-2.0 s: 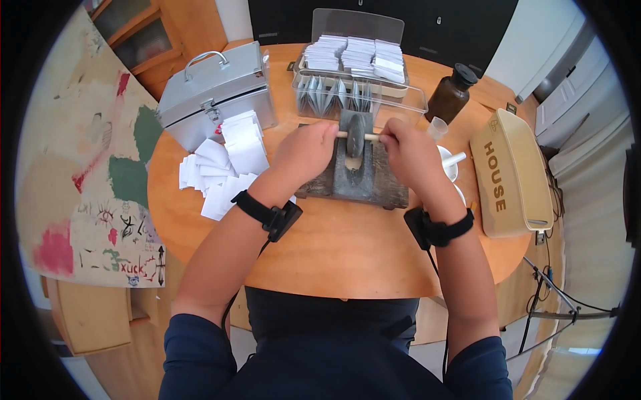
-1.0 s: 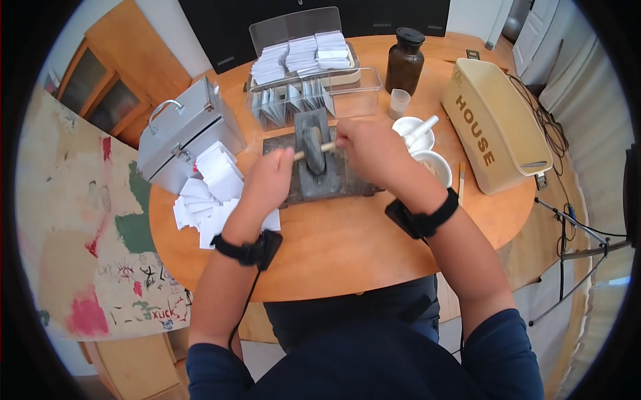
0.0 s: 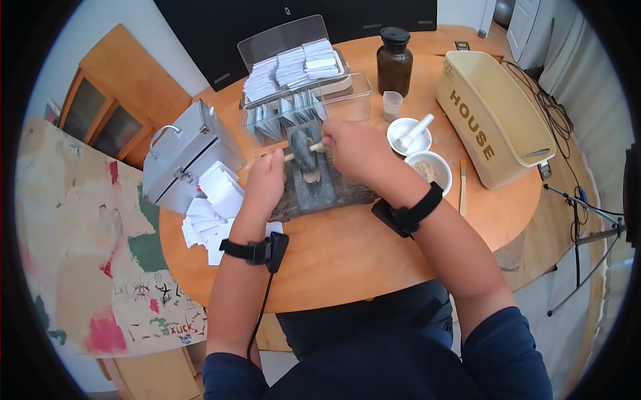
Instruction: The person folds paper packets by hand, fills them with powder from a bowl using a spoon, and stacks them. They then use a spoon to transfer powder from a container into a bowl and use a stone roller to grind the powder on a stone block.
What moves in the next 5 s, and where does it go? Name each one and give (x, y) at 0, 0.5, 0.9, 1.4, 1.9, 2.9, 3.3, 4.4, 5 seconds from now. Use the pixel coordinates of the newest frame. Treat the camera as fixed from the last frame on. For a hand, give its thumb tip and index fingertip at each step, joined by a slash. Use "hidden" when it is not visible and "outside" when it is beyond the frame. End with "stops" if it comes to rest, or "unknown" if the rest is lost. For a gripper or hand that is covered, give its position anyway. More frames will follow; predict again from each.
grey stone grinding wheel with wooden axle: (303, 152) (304, 150) (305, 154) (310, 163) (311, 166) (306, 151) (308, 159) (306, 151) (309, 165)
left hand: (280, 152)/(281, 175) (280, 152)/(282, 176) (280, 153)/(284, 175) (284, 156)/(286, 176) (286, 161)/(291, 178) (284, 150)/(291, 168) (283, 155)/(295, 173) (279, 151)/(291, 172) (282, 163)/(293, 189)
right hand: (327, 140)/(332, 141) (327, 140)/(333, 140) (329, 143)/(333, 143) (334, 148)/(338, 148) (334, 152)/(342, 153) (330, 141)/(336, 140) (332, 144)/(338, 143) (326, 139)/(334, 138) (327, 153)/(334, 154)

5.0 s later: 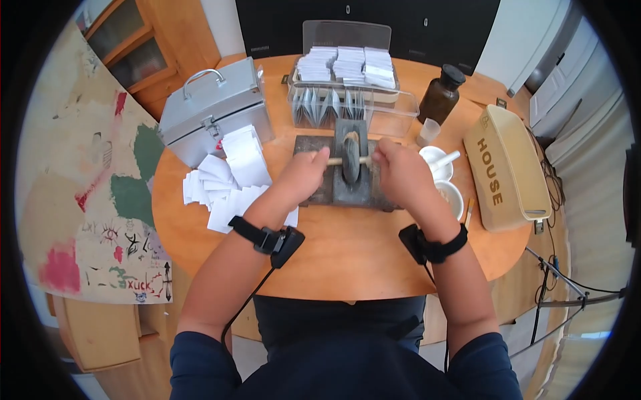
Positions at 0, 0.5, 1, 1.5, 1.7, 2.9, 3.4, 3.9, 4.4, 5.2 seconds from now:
grey stone grinding wheel with wooden axle: (351, 160) (350, 150) (352, 151) (351, 155) (352, 154) (353, 157) (353, 161) (353, 156) (350, 147) (351, 163)
left hand: (323, 149)/(323, 177) (325, 139)/(319, 153) (330, 148)/(320, 153) (329, 150)/(319, 155) (329, 150)/(319, 155) (329, 153)/(322, 155) (326, 149)/(314, 163) (326, 146)/(312, 163) (323, 139)/(315, 159) (323, 147)/(315, 167)
right hand: (375, 155)/(380, 158) (376, 147)/(377, 147) (376, 148)/(377, 147) (381, 159)/(375, 150) (386, 161)/(379, 145) (382, 160)/(386, 157) (380, 156)/(387, 161) (379, 151)/(386, 159) (378, 147)/(383, 154) (380, 155)/(385, 162)

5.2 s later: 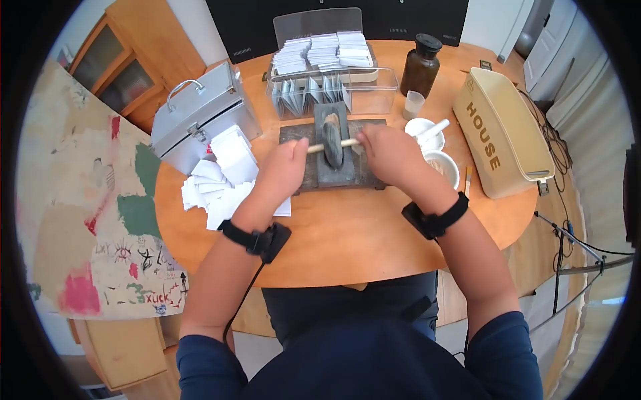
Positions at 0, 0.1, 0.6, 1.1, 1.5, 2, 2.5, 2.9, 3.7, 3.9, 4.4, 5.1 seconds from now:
grey stone grinding wheel with wooden axle: (333, 145) (332, 141) (330, 143) (330, 135) (331, 141) (330, 129) (331, 134) (333, 138) (331, 107) (330, 108) (329, 124) (331, 135)
left hand: (302, 134)/(300, 154) (303, 133)/(299, 152) (301, 137)/(299, 158) (301, 130)/(300, 149) (302, 135)/(301, 154) (303, 123)/(302, 143) (302, 127)/(302, 149) (302, 129)/(302, 148) (300, 98)/(301, 119) (300, 100)/(299, 120) (298, 119)/(294, 141) (305, 129)/(296, 148)
right hand: (360, 132)/(368, 139) (359, 130)/(365, 138) (358, 132)/(366, 140) (358, 131)/(363, 137) (356, 132)/(367, 141) (356, 127)/(365, 136) (355, 126)/(367, 135) (357, 128)/(367, 138) (357, 100)/(365, 113) (356, 101)/(363, 114) (355, 119)/(363, 128) (358, 128)/(365, 137)

